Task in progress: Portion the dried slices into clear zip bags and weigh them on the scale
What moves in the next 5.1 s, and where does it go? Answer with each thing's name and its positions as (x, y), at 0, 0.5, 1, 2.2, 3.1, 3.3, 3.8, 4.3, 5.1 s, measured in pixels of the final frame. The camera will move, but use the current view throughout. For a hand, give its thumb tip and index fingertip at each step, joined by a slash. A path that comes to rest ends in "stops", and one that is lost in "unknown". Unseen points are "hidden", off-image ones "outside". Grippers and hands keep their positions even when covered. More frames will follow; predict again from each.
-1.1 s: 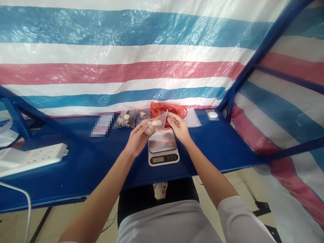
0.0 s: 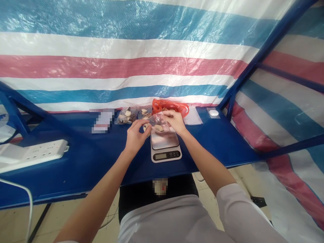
left hand: (150, 125)/(149, 123) (157, 124)/(156, 123) (158, 116)/(156, 121) (158, 121)/(156, 124) (156, 123)/(155, 124) (152, 123)/(151, 125) (157, 119)/(157, 122) (149, 122)/(146, 123) (159, 130)/(152, 108)
right hand: (160, 116)/(160, 114) (159, 117)/(157, 115) (156, 124)/(155, 120) (159, 123)/(157, 125) (161, 119)/(160, 122) (161, 119)/(161, 121) (159, 121)/(157, 122) (162, 120)/(161, 122) (158, 118)/(155, 120)

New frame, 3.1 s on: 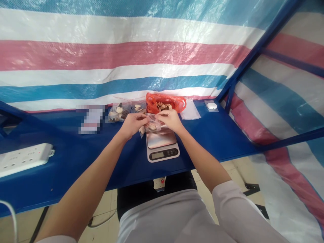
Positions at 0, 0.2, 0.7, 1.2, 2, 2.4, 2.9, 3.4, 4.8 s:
clear zip bag for dried slices: (151, 125) (149, 125) (149, 124) (149, 124) (146, 118) (144, 116) (148, 111) (147, 100) (157, 90)
left hand: (150, 120)/(150, 121) (146, 121)/(145, 122) (152, 116)/(152, 119) (143, 120)/(140, 121) (154, 128)/(145, 103) (149, 120)/(144, 108) (146, 125)/(145, 115) (142, 105)/(138, 104) (156, 88)/(153, 88)
right hand: (155, 116)/(155, 119) (156, 115)/(156, 118) (154, 118)/(151, 119) (158, 117)/(156, 118) (152, 115)/(150, 117) (152, 112)/(151, 113) (152, 104)/(151, 105) (166, 92)/(165, 92) (170, 89)/(169, 91)

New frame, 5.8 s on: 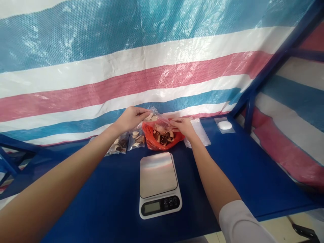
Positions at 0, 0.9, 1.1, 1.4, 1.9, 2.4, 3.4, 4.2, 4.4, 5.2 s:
clear zip bag for dried slices: (156, 120) (160, 119) (161, 119) (161, 120) (162, 117) (162, 117) (161, 117) (159, 115) (158, 114) (156, 114)
left hand: (153, 114)/(152, 115) (157, 111)/(156, 114) (160, 111)/(159, 115) (158, 114)/(155, 116) (158, 110)/(158, 113) (156, 113)/(156, 115) (156, 109)/(157, 112) (154, 109)/(156, 112) (154, 108)/(155, 111) (152, 109)/(152, 112)

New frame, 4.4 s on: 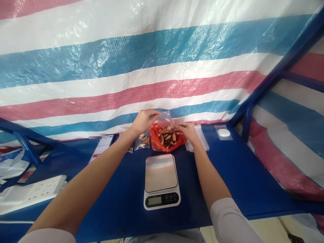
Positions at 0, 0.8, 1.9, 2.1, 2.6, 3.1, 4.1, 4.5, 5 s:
clear zip bag for dried slices: (164, 119) (163, 120) (160, 125) (159, 129) (159, 143) (162, 154) (194, 151) (199, 141) (197, 137)
left hand: (161, 115)/(162, 117) (160, 116)/(159, 118) (155, 120)/(153, 120) (153, 123)/(154, 123) (146, 139)/(148, 140) (151, 160)/(149, 153) (179, 162)/(183, 155) (201, 162)/(204, 155) (200, 156)/(201, 150)
right hand: (174, 125)/(173, 125) (174, 126)/(174, 126) (174, 126)/(173, 126) (173, 129)/(172, 127) (174, 139)/(174, 138) (175, 151)/(177, 146) (198, 138)/(199, 136) (203, 128)/(204, 128) (194, 127)/(194, 124)

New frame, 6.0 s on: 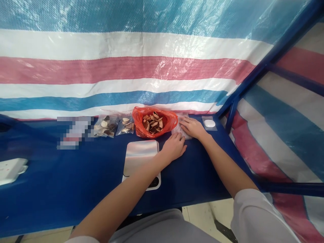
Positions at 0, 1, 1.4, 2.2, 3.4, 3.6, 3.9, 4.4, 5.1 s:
clear zip bag for dried slices: (105, 126) (105, 126) (105, 126) (105, 126) (105, 126) (104, 125) (105, 125) (100, 120) (131, 140)
left hand: (186, 146)/(184, 138) (144, 146)/(148, 140) (121, 149)/(123, 140) (125, 152)/(126, 140) (112, 131)/(116, 123) (110, 129)/(115, 123) (106, 126)/(112, 123) (97, 122)/(100, 119) (123, 149)/(125, 139)
right hand: (182, 125)/(178, 123) (175, 143)/(173, 138) (170, 146)/(169, 139) (168, 147)/(169, 139) (167, 146)/(167, 139) (167, 146)/(167, 139) (167, 146)/(167, 139) (168, 146)/(167, 139) (148, 131)/(149, 118)

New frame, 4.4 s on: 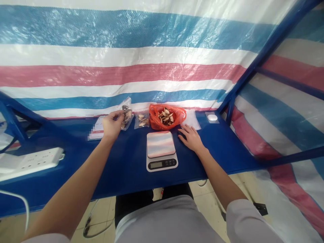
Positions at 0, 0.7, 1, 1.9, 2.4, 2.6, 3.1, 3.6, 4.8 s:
clear zip bag for dried slices: (126, 113) (156, 124) (158, 128) (153, 129) (154, 132) (153, 133) (153, 132) (153, 133) (154, 135)
left hand: (123, 115)/(124, 113) (153, 130)/(151, 124) (154, 132)/(155, 126) (135, 125)/(139, 127) (154, 123)/(154, 129) (155, 118)/(154, 127) (155, 122)/(154, 125) (157, 124)/(156, 127) (157, 125)/(155, 130)
right hand: (180, 135)/(177, 130) (167, 119)/(165, 110) (164, 121)/(161, 118) (162, 122)/(162, 121) (158, 124)/(156, 124) (157, 127)/(155, 127) (156, 125)/(155, 125) (157, 125)/(156, 127) (157, 125)/(158, 129)

